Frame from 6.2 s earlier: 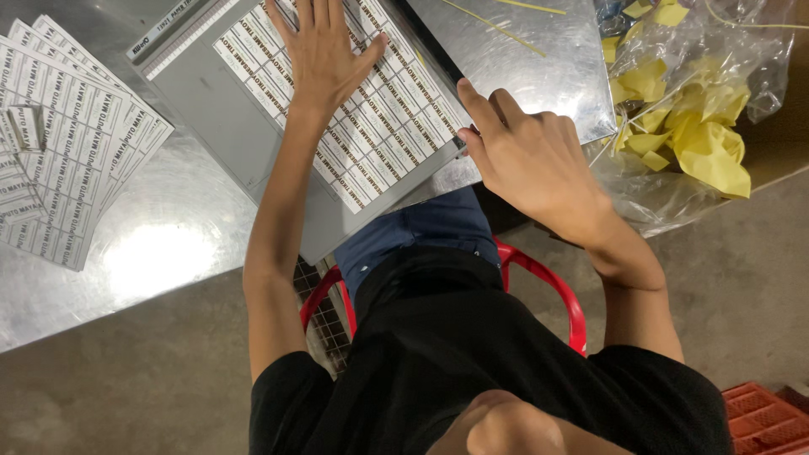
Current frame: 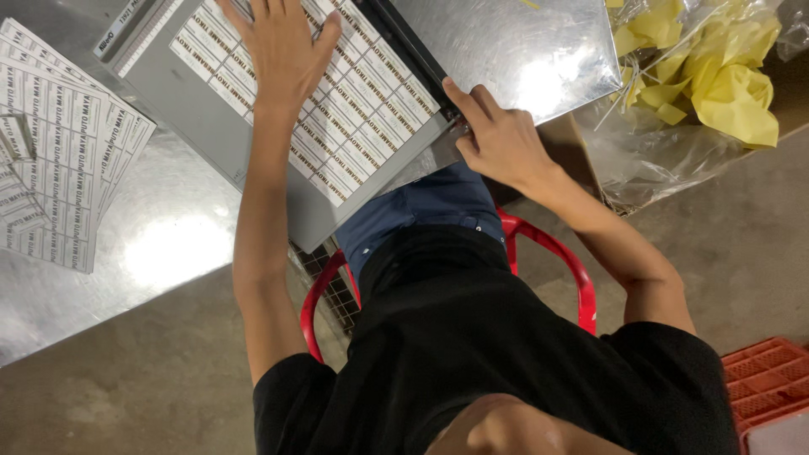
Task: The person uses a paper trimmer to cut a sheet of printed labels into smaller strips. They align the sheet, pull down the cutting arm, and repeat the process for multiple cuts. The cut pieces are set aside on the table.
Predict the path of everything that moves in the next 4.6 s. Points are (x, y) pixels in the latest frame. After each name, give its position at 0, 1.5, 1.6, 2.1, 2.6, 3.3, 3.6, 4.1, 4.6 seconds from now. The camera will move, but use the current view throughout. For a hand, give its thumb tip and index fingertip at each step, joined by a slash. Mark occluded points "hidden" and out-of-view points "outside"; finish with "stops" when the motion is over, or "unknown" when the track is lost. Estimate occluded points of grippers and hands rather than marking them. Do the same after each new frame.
Sesame Tikoy label sheet: (316, 82) (308, 89) (312, 94) (333, 86) (325, 73) (329, 74) stops
black paper trimmer arm with red handle: (421, 63) (448, 27) (448, 27) (426, 17) (421, 28) (423, 43) (423, 45) (422, 49) (422, 53)
left hand: (335, 20)/outside (330, 72)/(294, 30) (342, 84)/(296, 27) (366, 74)/outside (361, 50)/outside (359, 47)/outside (363, 46)/outside (365, 48)/outside (359, 49)/outside
right hand: (468, 135)/(450, 76) outside (473, 7)/outside (460, 101)/(455, 15) (456, 114)/(449, 38) (455, 124)/(449, 52) (455, 125)/(447, 52) (455, 127)/(448, 57) (455, 128)/(446, 59)

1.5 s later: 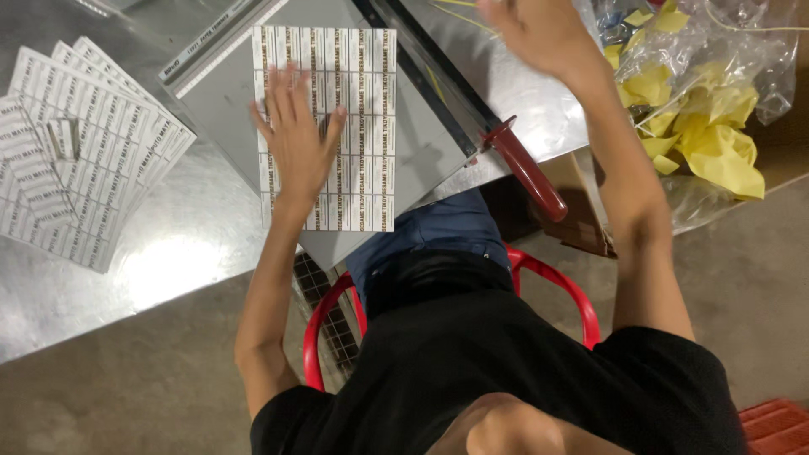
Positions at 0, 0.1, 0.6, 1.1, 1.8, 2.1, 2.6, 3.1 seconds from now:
Sesame Tikoy label sheet: (325, 128) (328, 133) (347, 127) (341, 115) stops
black paper trimmer arm with red handle: (455, 86) (455, 86) (437, 76) (431, 84) (432, 96) (432, 98) stops
left hand: (346, 115)/(317, 78) (356, 125)/(320, 76) (378, 119)/(359, 53) (375, 98)/(350, 31) (373, 96)/(352, 36) (376, 95)/(352, 39) (378, 97)/(351, 42) (373, 97)/(351, 47)
right hand: (481, 25)/(486, 23) (476, 71)/(479, 39) (463, 145)/(463, 76) (458, 156)/(455, 93) (457, 164)/(455, 105) stops

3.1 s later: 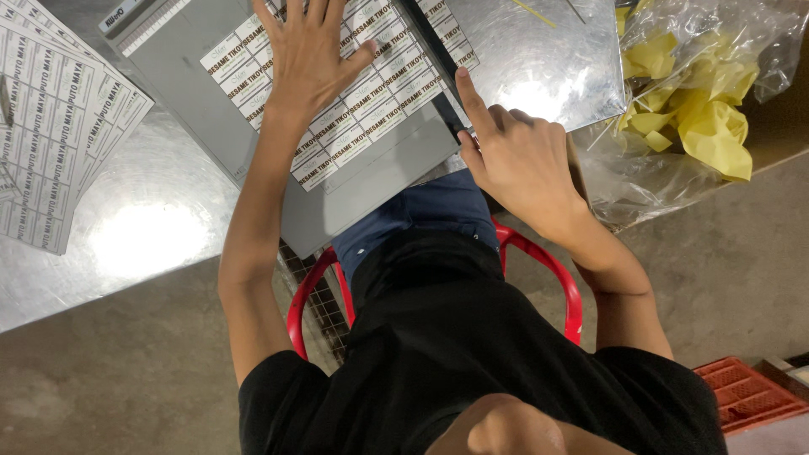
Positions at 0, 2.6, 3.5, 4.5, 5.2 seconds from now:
Sesame Tikoy label sheet: (339, 73) hidden (332, 73) (353, 63) (357, 55)
black paper trimmer arm with red handle: (440, 58) (442, 70) (435, 61) (435, 13) (439, 46)
right hand: (464, 135)/(464, 67) (464, 143)/(464, 81) (457, 148)/(465, 95) (471, 102)/(468, 39) (483, 145)/(478, 80)

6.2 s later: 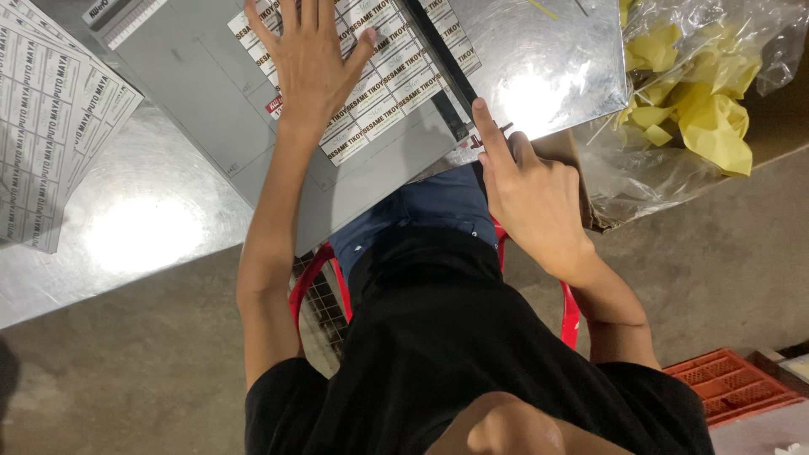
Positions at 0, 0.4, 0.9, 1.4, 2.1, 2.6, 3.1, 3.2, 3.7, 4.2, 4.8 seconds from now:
Sesame Tikoy label sheet: (355, 58) (353, 60) (355, 64) (356, 66) (357, 68) (357, 68) (360, 67) (361, 65) (352, 64) (381, 59) (378, 57)
black paper trimmer arm with red handle: (442, 58) (445, 60) (451, 65) (451, 68) (450, 72) (450, 73) (446, 73) (447, 71) (461, 60) (446, 62) (444, 64)
left hand: (369, 33)/outside (369, 31)/outside (369, 29)/(339, 2) (369, 32)/(340, 7) (371, 33)/(340, 2) (371, 34)/(342, 3) (375, 35)/(345, 3) (376, 36)/outside (370, 41)/outside (394, 61)/outside (376, 50)/outside
right hand: (485, 160)/(482, 100) (484, 159)/(482, 101) (487, 159)/(483, 104) (485, 161)/(483, 105) (486, 161)/(482, 108) (483, 162)/(481, 111) (481, 159)/(480, 113) (477, 158)/(478, 111) (502, 157)/(500, 91) (492, 154)/(486, 90) (486, 154)/(477, 95)

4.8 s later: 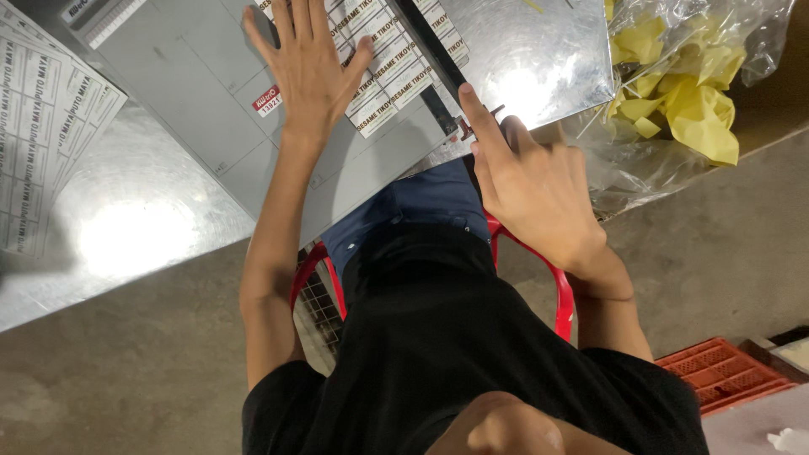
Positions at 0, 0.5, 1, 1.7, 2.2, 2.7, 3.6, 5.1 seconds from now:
left hand: (367, 38)/outside (364, 37)/outside (366, 37)/outside (364, 37)/outside (366, 36)/outside (363, 39)/outside (366, 39)/(332, 2) (387, 33)/outside
right hand: (481, 144)/(471, 83) (477, 151)/(468, 92) (478, 153)/(471, 96) (479, 153)/(471, 98) (478, 155)/(472, 98) (479, 155)/(472, 98) (479, 157)/(472, 101) (482, 138)/(476, 70)

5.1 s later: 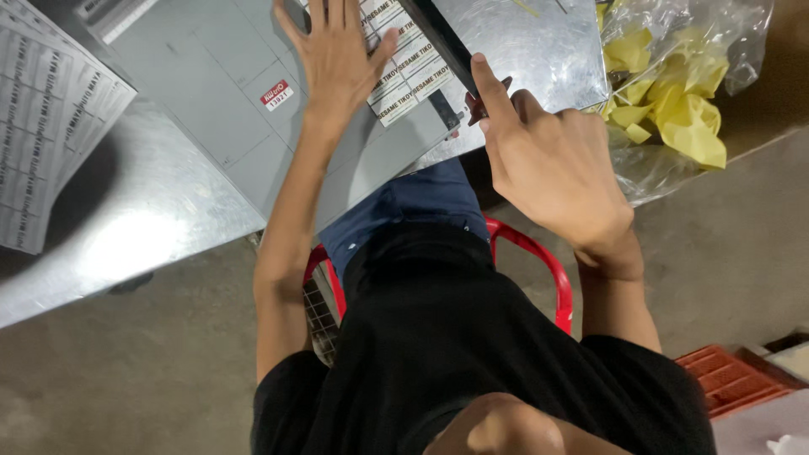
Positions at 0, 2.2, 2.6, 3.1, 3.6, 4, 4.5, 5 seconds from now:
Sesame Tikoy label sheet: (387, 47) (400, 41) (402, 41) (403, 43) (404, 44) (404, 45) hidden hidden
black paper trimmer arm with red handle: (450, 44) (441, 50) (444, 50) (443, 52) (442, 54) (442, 55) (441, 58) (446, 64)
left hand: (391, 30)/outside (365, 12)/(343, 6) (366, 13)/(346, 12) stops
right hand: (488, 122)/(482, 55) (482, 150)/(479, 89) (483, 149)/(479, 88) (481, 150)/(478, 90) (481, 151)/(480, 92) (479, 152)/(478, 95) (480, 154)/(477, 99) (483, 167)/(487, 122)

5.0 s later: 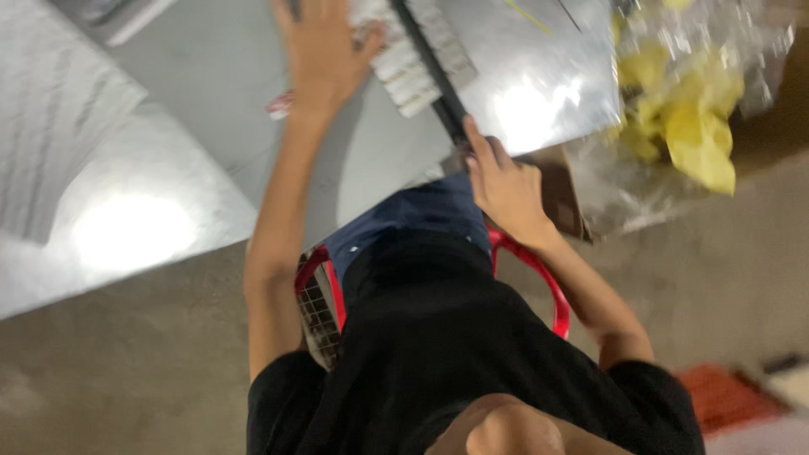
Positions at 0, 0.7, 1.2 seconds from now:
Sesame Tikoy label sheet: hidden (616, 153) (481, 47)
black paper trimmer arm with red handle: (431, 61) (663, 170) (545, 40)
right hand: (473, 163)/(474, 119) (641, 292)/(682, 253) (607, 154)/(602, 94)

